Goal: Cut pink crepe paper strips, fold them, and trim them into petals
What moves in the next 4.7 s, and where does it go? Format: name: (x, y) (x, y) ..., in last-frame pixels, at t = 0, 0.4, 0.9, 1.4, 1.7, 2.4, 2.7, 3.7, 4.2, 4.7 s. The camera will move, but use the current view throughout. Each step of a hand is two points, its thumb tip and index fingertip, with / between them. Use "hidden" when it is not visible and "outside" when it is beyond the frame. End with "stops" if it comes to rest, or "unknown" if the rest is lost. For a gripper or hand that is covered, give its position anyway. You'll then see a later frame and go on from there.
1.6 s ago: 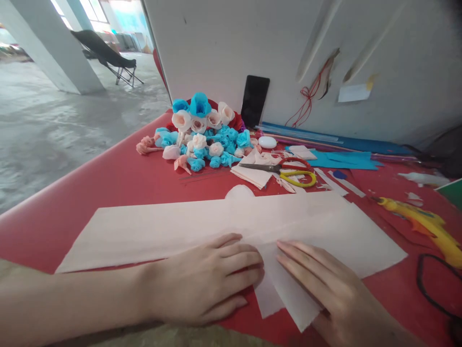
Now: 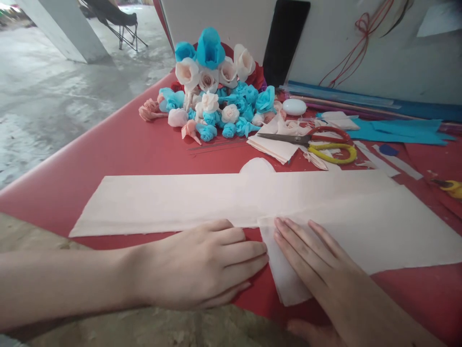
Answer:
pale pink crepe paper strip: (354, 236) (352, 235) (353, 234) (353, 235) (355, 234) (374, 233) (380, 232) (283, 227) (273, 226) (286, 223)
left hand: (250, 284)/(266, 265) (248, 279)/(264, 263) (249, 281)/(265, 265) (249, 279)/(265, 266) (250, 281)/(261, 266) (279, 286)/(278, 277) (289, 279)/(276, 271) unknown
right hand: (283, 310)/(273, 240) (283, 308)/(274, 240) (282, 305)/(273, 239) (279, 307)/(271, 238) (277, 306)/(270, 237) (274, 313)/(268, 233) (279, 302)/(273, 232) (290, 287)/(288, 229) (325, 247)/(327, 204) (335, 242)/(328, 202)

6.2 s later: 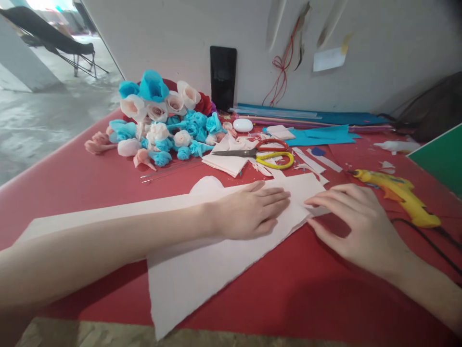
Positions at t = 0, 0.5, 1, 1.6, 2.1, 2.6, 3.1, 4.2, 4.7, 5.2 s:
left hand: (277, 221)/(291, 202) (277, 222)/(291, 202) (285, 234)/(292, 199) (290, 252)/(302, 184) (287, 236)/(302, 189) (282, 229)/(293, 204) (279, 231)/(290, 206) (279, 238)/(279, 186) (276, 208)/(285, 178) (272, 207)/(285, 178)
right hand: (313, 215)/(306, 207) (313, 215)/(312, 223) (310, 219)/(292, 205) (278, 253)/(262, 222) (268, 238)/(267, 202) (286, 232)/(288, 197) (315, 254)/(307, 211) (310, 238)/(295, 217) (291, 197)/(292, 199) (285, 196)/(288, 194)

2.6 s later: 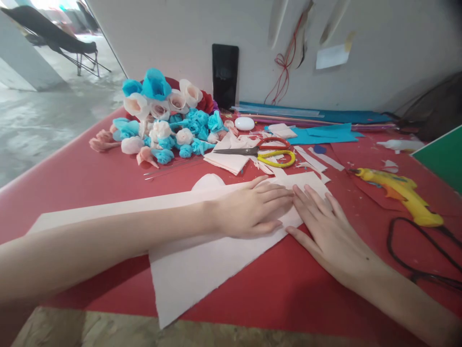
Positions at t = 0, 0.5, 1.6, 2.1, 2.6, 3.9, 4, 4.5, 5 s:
pale pink crepe paper strip: (232, 246) (233, 246) (231, 240) (235, 236) (232, 236) (243, 230) (243, 230) (243, 234) (239, 233)
left hand: (282, 226)/(294, 201) (280, 228)/(290, 203) (279, 235)/(280, 184) (277, 206)/(286, 176) (273, 204)/(285, 176) (284, 189)/(292, 151) (285, 190)/(291, 147) (287, 197)/(294, 151) (290, 180)/(295, 149)
right hand: (286, 229)/(289, 195) (315, 250)/(308, 209) (310, 235)/(296, 215) (292, 195)/(293, 197) (285, 194)/(288, 192) (307, 185)/(293, 151) (310, 184)/(298, 147) (309, 192)/(290, 164) (314, 167)/(298, 184)

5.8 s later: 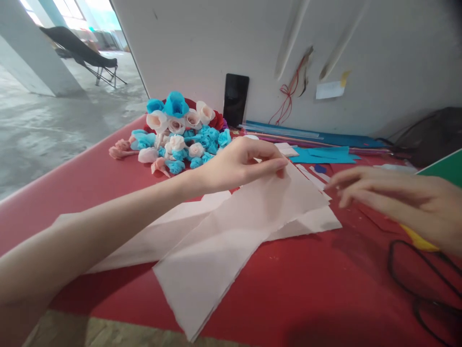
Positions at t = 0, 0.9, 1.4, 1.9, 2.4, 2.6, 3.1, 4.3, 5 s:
pale pink crepe paper strip: (242, 227) (251, 237) (279, 241) (270, 227) (272, 250) (270, 259) stops
left hand: (286, 163)/(284, 180) (289, 188)/(286, 194) (288, 233)/(272, 238) (233, 314)/(225, 330) (232, 315)/(245, 308) (228, 315)/(242, 308) (223, 316)/(239, 309) (222, 311)/(243, 303) (223, 310)/(243, 302)
right hand: (348, 203)/(332, 212) (334, 202)/(327, 204) (319, 175)/(316, 178) (286, 167)/(286, 171) (298, 268)/(279, 261) (309, 313)/(276, 292) (305, 312)/(275, 303) (307, 336)/(275, 309) (294, 324)/(275, 312)

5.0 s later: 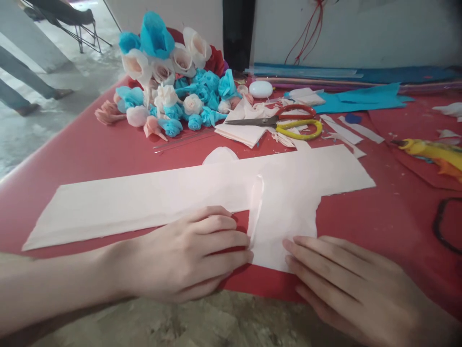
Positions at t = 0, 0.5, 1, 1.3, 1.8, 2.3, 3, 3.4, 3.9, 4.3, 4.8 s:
pale pink crepe paper strip: (284, 222) (288, 220) (284, 217) (284, 219) (283, 219) (284, 221) (284, 221) (282, 222) (279, 219) (282, 221) (276, 228)
left hand: (233, 269)/(254, 261) (259, 266)/(270, 261) (286, 246)/(306, 219) (280, 240)/(293, 201) (277, 242)/(283, 189) (281, 247)/(284, 185) (279, 248)/(285, 189) (280, 246)/(286, 189) (277, 244)/(254, 182) (261, 193)/(261, 172) (267, 188)/(267, 175)
right hand: (311, 281)/(289, 269) (335, 282)/(288, 266) (335, 284)/(287, 267) (335, 284)/(286, 267) (331, 284)/(287, 267) (298, 221)/(288, 194) (291, 225)/(310, 183) (280, 230)/(281, 188) (280, 229)/(280, 188) (291, 212)/(290, 175) (278, 185)/(280, 191)

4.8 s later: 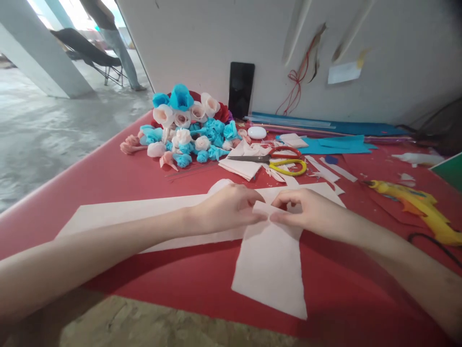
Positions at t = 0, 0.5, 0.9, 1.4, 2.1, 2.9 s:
pale pink crepe paper strip: (271, 255) (272, 247) (271, 227) (263, 255) (276, 215) (294, 197)
left hand: (262, 218)/(263, 206) (273, 202)/(267, 211) (269, 188)/(264, 200) (272, 214)/(278, 228) (278, 214)/(273, 206) (266, 194)/(280, 202)
right hand: (271, 216)/(274, 221) (286, 209)/(285, 225) (319, 189)/(311, 203) (281, 208)/(283, 231) (305, 180)/(305, 199) (308, 195)/(295, 180)

